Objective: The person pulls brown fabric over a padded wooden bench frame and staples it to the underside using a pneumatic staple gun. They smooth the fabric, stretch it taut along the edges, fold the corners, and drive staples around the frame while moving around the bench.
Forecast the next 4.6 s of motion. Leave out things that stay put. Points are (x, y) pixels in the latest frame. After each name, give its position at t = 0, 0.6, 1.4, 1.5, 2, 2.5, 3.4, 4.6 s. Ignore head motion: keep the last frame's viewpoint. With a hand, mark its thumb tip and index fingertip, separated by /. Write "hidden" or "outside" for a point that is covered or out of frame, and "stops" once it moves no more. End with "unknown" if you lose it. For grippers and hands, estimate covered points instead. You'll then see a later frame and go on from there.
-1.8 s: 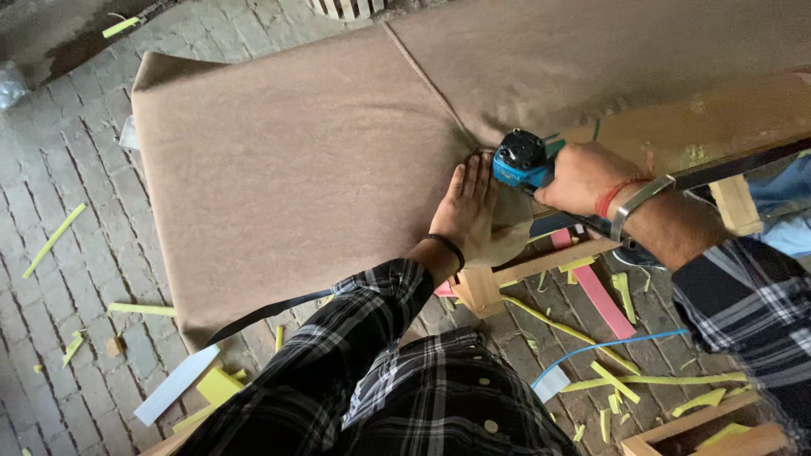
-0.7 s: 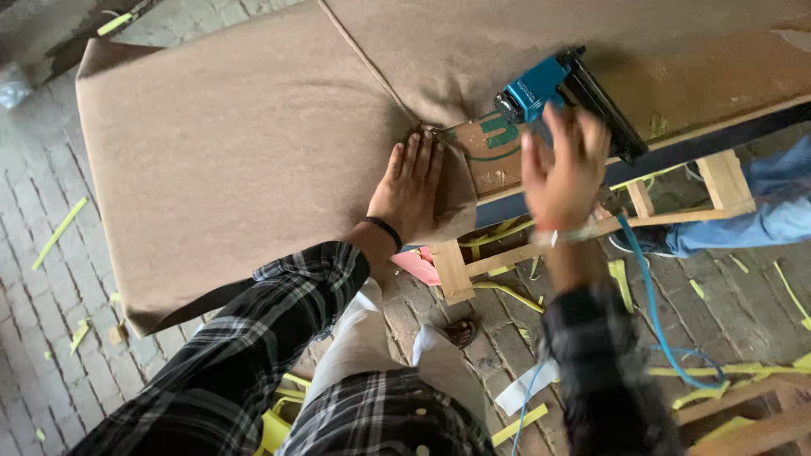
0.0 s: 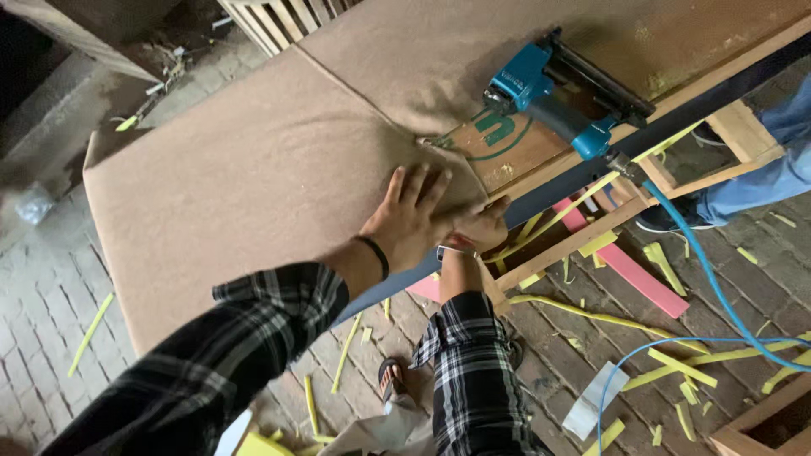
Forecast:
blue pneumatic staple gun: (555, 96) (549, 87) (493, 253) (493, 253) (462, 262) (287, 171) (273, 200) (273, 200)
brown upholstery fabric: (304, 171) (300, 168) (279, 183) (282, 182) (272, 179) (323, 166) (323, 166) (308, 208)
left hand: (440, 237)/(466, 211) (444, 235)/(467, 214) (441, 233)/(473, 211) (442, 232)/(474, 211) (418, 263)/(459, 206) (239, 276)/(210, 236) (183, 271)/(165, 230) (230, 364)/(235, 313)
right hand: (513, 186)/(476, 183) (509, 133)/(571, 57) (486, 273)/(500, 279) (483, 275)/(494, 281) (454, 282)/(464, 286) (305, 203)/(278, 159) (327, 215)/(321, 182) (269, 336)/(282, 331)

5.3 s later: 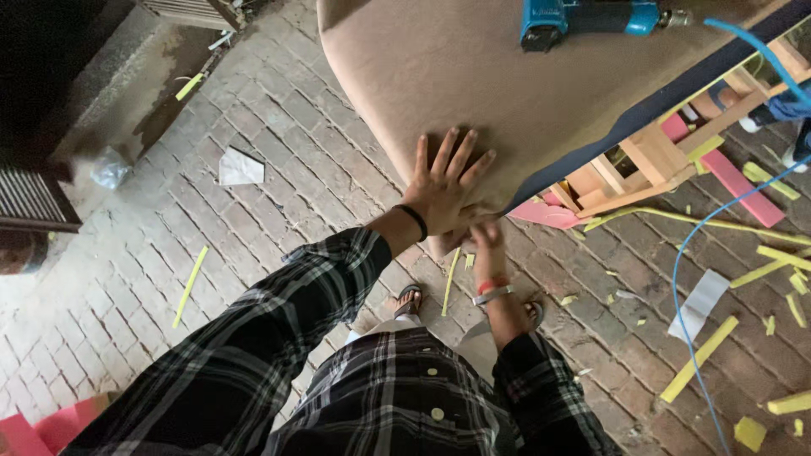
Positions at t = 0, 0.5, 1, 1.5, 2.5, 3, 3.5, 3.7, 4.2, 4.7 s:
brown upholstery fabric: (482, 95) (481, 100) (491, 93) (491, 92) (488, 85) (518, 77) (520, 44) (509, 51) (518, 86) (504, 71)
left hand: (485, 212)/(492, 154) (422, 218)/(470, 209) (439, 235)/(472, 218) (459, 223)/(487, 186) (463, 214)/(477, 172) (452, 125)/(414, 85) (410, 173)/(407, 167) (407, 171)/(409, 167) (396, 168)/(420, 178) (415, 155)/(394, 136)
right hand: (466, 216)/(473, 208) (467, 228)/(478, 223) (472, 246)/(480, 245) (470, 251)/(477, 249) (513, 187)/(512, 179) (534, 191)/(564, 190) (398, 132)/(383, 82) (380, 122)/(355, 93) (389, 118)/(371, 101) (395, 148)/(384, 139)

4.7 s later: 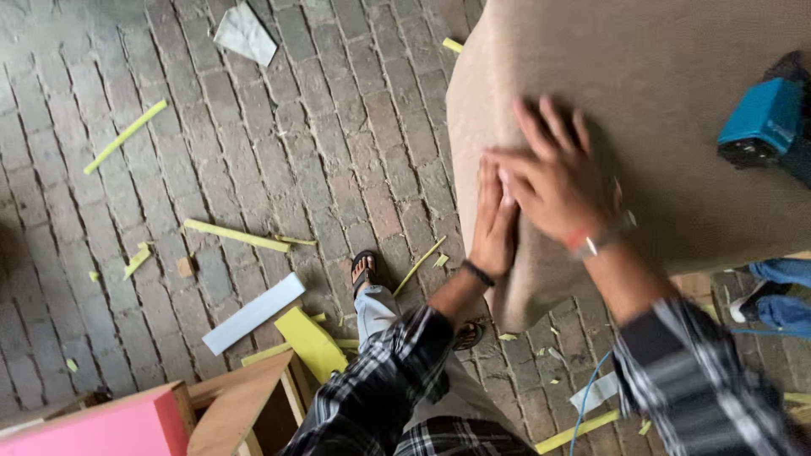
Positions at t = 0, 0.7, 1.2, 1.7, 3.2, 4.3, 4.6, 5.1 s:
blue pneumatic staple gun: (770, 127) (770, 127) (770, 127) (770, 127) (587, 332) (638, 341) (608, 328) (560, 326)
brown upholstery fabric: (621, 139) (615, 126) (603, 142) (635, 141) (686, 182) (676, 203) (669, 205) (652, 202)
left hand: (512, 192)/(493, 151) (505, 293)/(470, 267) (529, 259)/(539, 272) (520, 249)/(522, 255) (514, 330)/(513, 322) (602, 316)/(659, 298) (589, 308)/(660, 291) (583, 269)/(635, 238)
right hand: (499, 176)/(490, 155) (516, 258)/(491, 224) (517, 256)/(486, 220) (520, 274)/(504, 218) (549, 327)/(553, 325) (601, 315)/(608, 313) (576, 319)/(605, 311) (529, 320)/(543, 325)

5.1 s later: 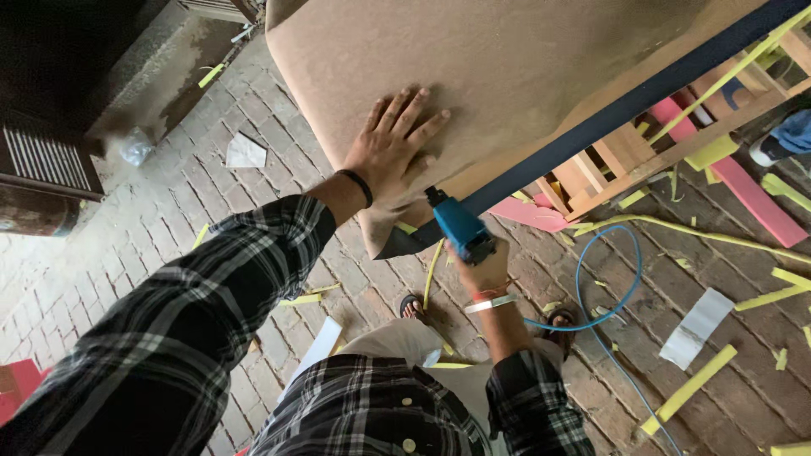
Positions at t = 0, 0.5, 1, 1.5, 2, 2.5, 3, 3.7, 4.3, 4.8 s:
blue pneumatic staple gun: (459, 225) (562, 185) (605, 133) (607, 126) (654, 124) (607, 143) (581, 156) (542, 180) (498, 205) (580, 192)
brown upholstery fabric: (431, 76) (444, 57) (446, 52) (450, 48) (444, 48) (438, 53) (446, 60) (442, 64) (444, 61) outside
left hand: (427, 160)/(444, 112) (495, 113)/(493, 57) (566, 104)/(586, 40) (577, 124)/(614, 59) (582, 114)/(615, 70) (553, 131)/(600, 69) (515, 153)/(548, 101) (500, 160)/(540, 100) (490, 127)/(515, 81) (491, 126)/(514, 83)
right hand: (447, 237)/(469, 239) (540, 172)/(541, 173) (568, 120)/(580, 118) (567, 123)/(585, 122) (615, 148)/(627, 139) (578, 168)/(594, 168) (555, 185)/(570, 187) (522, 200)/(533, 205) (487, 226)/(498, 221) (554, 211)/(566, 210)

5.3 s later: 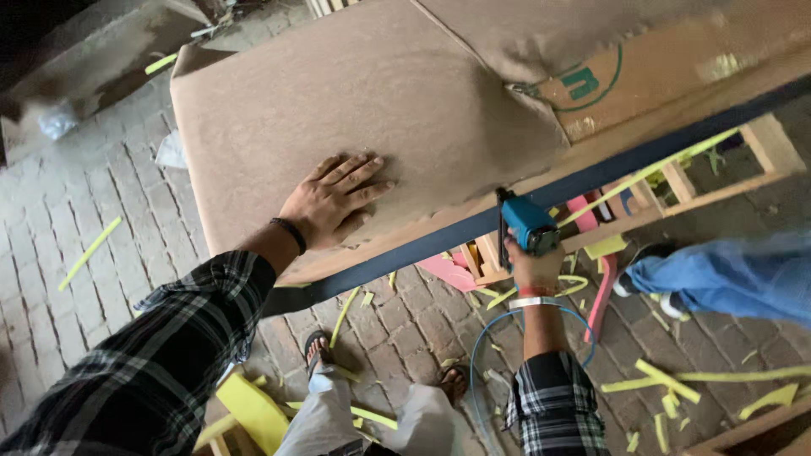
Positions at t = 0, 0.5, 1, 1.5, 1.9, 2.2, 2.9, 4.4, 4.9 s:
blue pneumatic staple gun: (525, 224) (529, 242) (554, 147) (687, 35) outside outside outside (709, 30) (735, 52)
brown upholstery fabric: (367, 127) (367, 127) (367, 127) (367, 127) (367, 127) (367, 127) (433, 126) (567, 59) (615, 14)
left hand: (365, 217)/(390, 181) (377, 207)/(382, 156) (474, 129)/(469, 77) (510, 49)/(504, 6) (472, 83)/(447, 42) (474, 68)/(468, 24) (496, 77)/(506, 33) outside (649, 25)/outside
right hand: (503, 236)/(511, 231) (510, 256)/(511, 265) (539, 196)/(570, 141) (643, 87)/(670, 45) (648, 7)/outside outside (539, 119)/(534, 127) (666, 87)/(703, 55) (718, 90)/(759, 71)

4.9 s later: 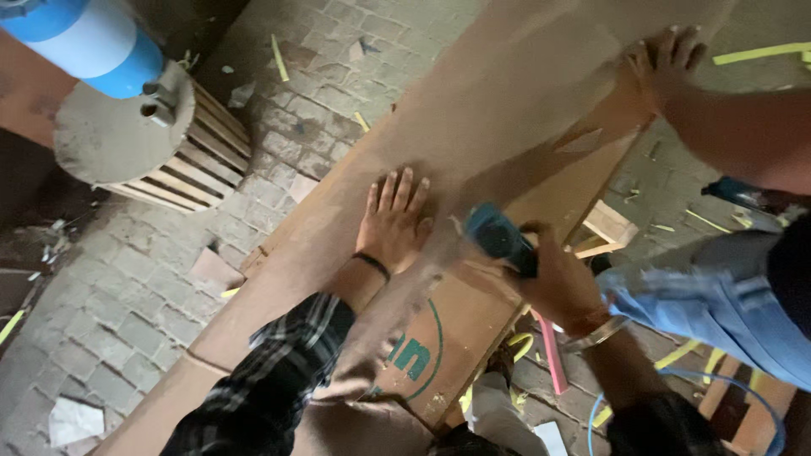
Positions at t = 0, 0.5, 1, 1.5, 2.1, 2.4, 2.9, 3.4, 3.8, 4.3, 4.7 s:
blue pneumatic staple gun: (504, 241) (573, 200) (525, 73) (520, 82) (520, 82) (520, 82) (520, 82) (545, 120) (534, 180) (518, 191) (480, 224)
brown upholstery fabric: (399, 215) (405, 202) (406, 181) (404, 194) (403, 192) (402, 195) (399, 197) (392, 199) (381, 210) (376, 222) (362, 236)
left hand: (430, 224)/(425, 183) (488, 183)/(494, 144) (483, 192)/(497, 154) (483, 197)/(495, 164) (487, 193)/(496, 164) (491, 196)/(498, 166) (492, 203)/(507, 173) (502, 213)/(509, 171) (502, 215)/(502, 176) (459, 240)/(472, 201) (457, 243)/(466, 209)
right hand: (510, 273)/(533, 235) (560, 225)/(565, 215) (527, 105)/(527, 61) (510, 170)/(513, 166) (544, 143)/(543, 141) (552, 141)/(549, 136) (526, 143)/(530, 143) (547, 156)/(555, 141) (534, 203)/(558, 214) (513, 213)/(536, 224) (490, 247)/(514, 257)

